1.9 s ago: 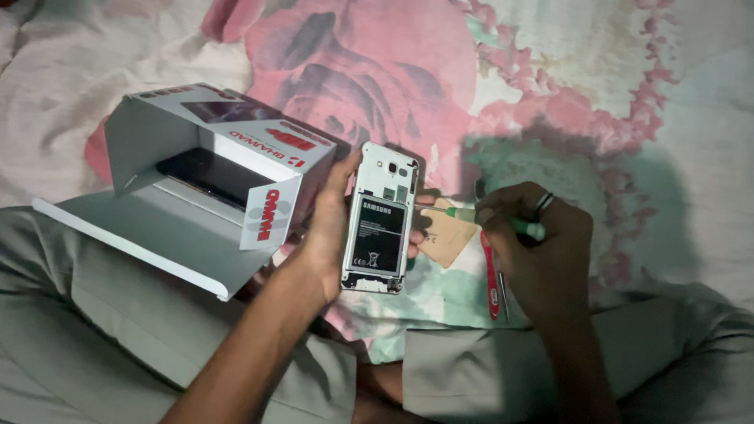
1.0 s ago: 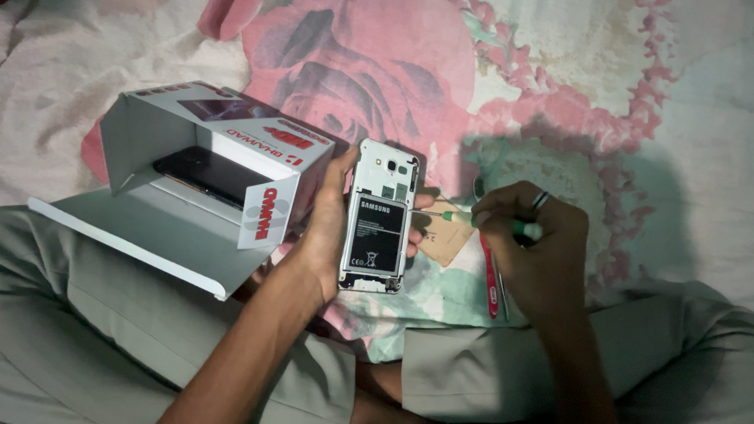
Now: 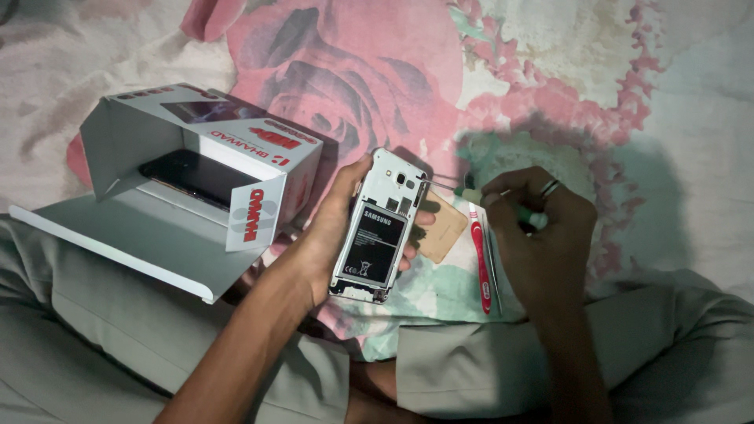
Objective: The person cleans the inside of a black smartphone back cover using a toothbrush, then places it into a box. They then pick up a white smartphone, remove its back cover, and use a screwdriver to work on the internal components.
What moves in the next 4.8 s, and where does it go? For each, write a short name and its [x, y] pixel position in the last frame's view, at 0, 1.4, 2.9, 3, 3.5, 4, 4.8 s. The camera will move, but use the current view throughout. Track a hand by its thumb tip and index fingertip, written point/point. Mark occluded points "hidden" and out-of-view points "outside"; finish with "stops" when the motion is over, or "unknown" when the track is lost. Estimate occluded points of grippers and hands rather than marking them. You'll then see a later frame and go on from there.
white Samsung smartphone: [378, 226] [370, 250] [376, 246] stops
green-handled screwdriver: [487, 201] [459, 222] [466, 219] stops
left hand: [362, 153]/[423, 197] [377, 181]/[414, 255] [375, 180]/[412, 230] [377, 181]/[413, 238] [376, 182]/[414, 230] stops
right hand: [497, 199]/[493, 193] [452, 223]/[457, 197] [456, 216]/[469, 197] [457, 218]/[467, 191] [455, 213]/[464, 194] [454, 219]/[465, 186] [456, 220]/[470, 191]

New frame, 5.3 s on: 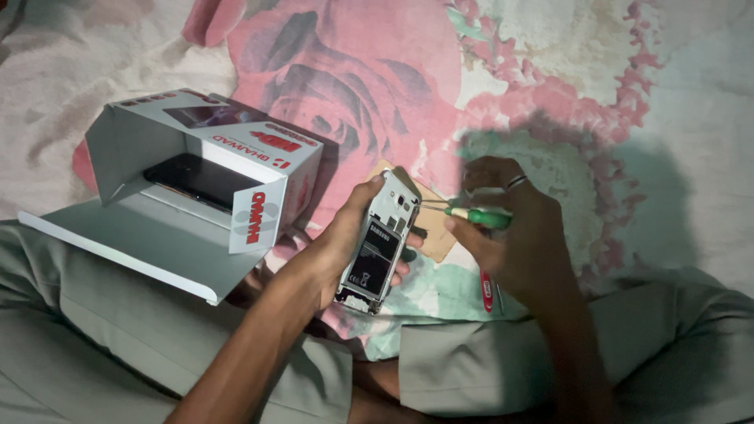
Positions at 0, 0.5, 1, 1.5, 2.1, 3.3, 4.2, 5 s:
white Samsung smartphone: [378, 243] [376, 238] [380, 240] [383, 242] [385, 243] [365, 221] [382, 236] [381, 237]
green-handled screwdriver: [465, 213] [477, 208] [482, 193] [456, 209] [447, 208] [492, 188] [471, 192] [466, 195]
left hand: [373, 177]/[412, 221] [370, 173]/[409, 216] [376, 173]/[417, 214] [377, 174]/[423, 223] [387, 180]/[426, 223] [338, 162]/[389, 183] [361, 169]/[424, 204] [362, 173]/[424, 211]
right hand: [457, 219]/[474, 172] [477, 204]/[481, 177] [470, 205]/[470, 202] [429, 210]/[437, 206] [429, 210]/[437, 204] [493, 175]/[511, 168] [475, 186]/[503, 181] [468, 188]/[493, 189]

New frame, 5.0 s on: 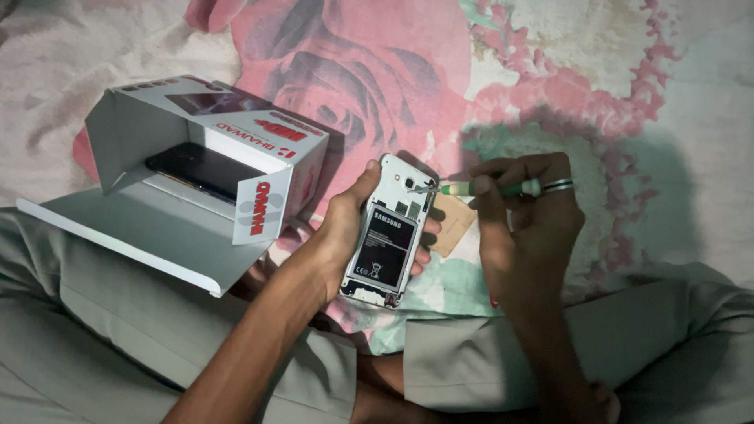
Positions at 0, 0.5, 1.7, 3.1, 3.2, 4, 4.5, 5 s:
green-handled screwdriver: [477, 188] [480, 188] [472, 197] [468, 201] [467, 201] [464, 200] [466, 195] [466, 194]
right hand: [480, 182]/[505, 183] [483, 182]/[510, 179] [463, 197]/[492, 189] [464, 202]/[480, 185] [464, 202]/[482, 184] [463, 202]/[481, 181] [465, 203]/[482, 179] [467, 204]/[478, 172]

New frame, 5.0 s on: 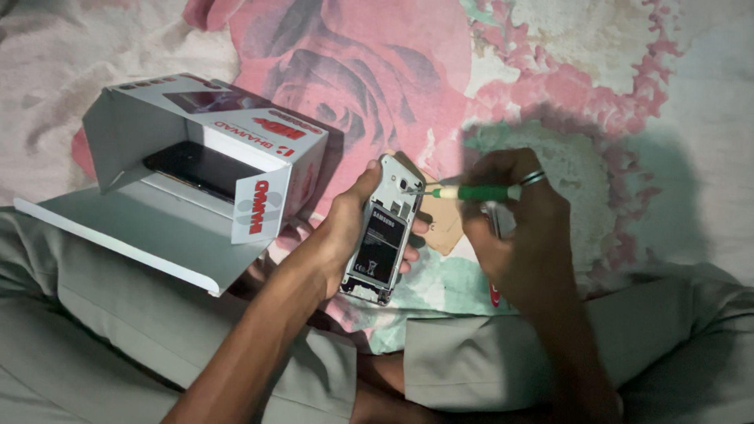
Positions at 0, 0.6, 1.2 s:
right hand: [468, 202]/[478, 169] [480, 190]/[500, 167] [474, 191]/[491, 161]

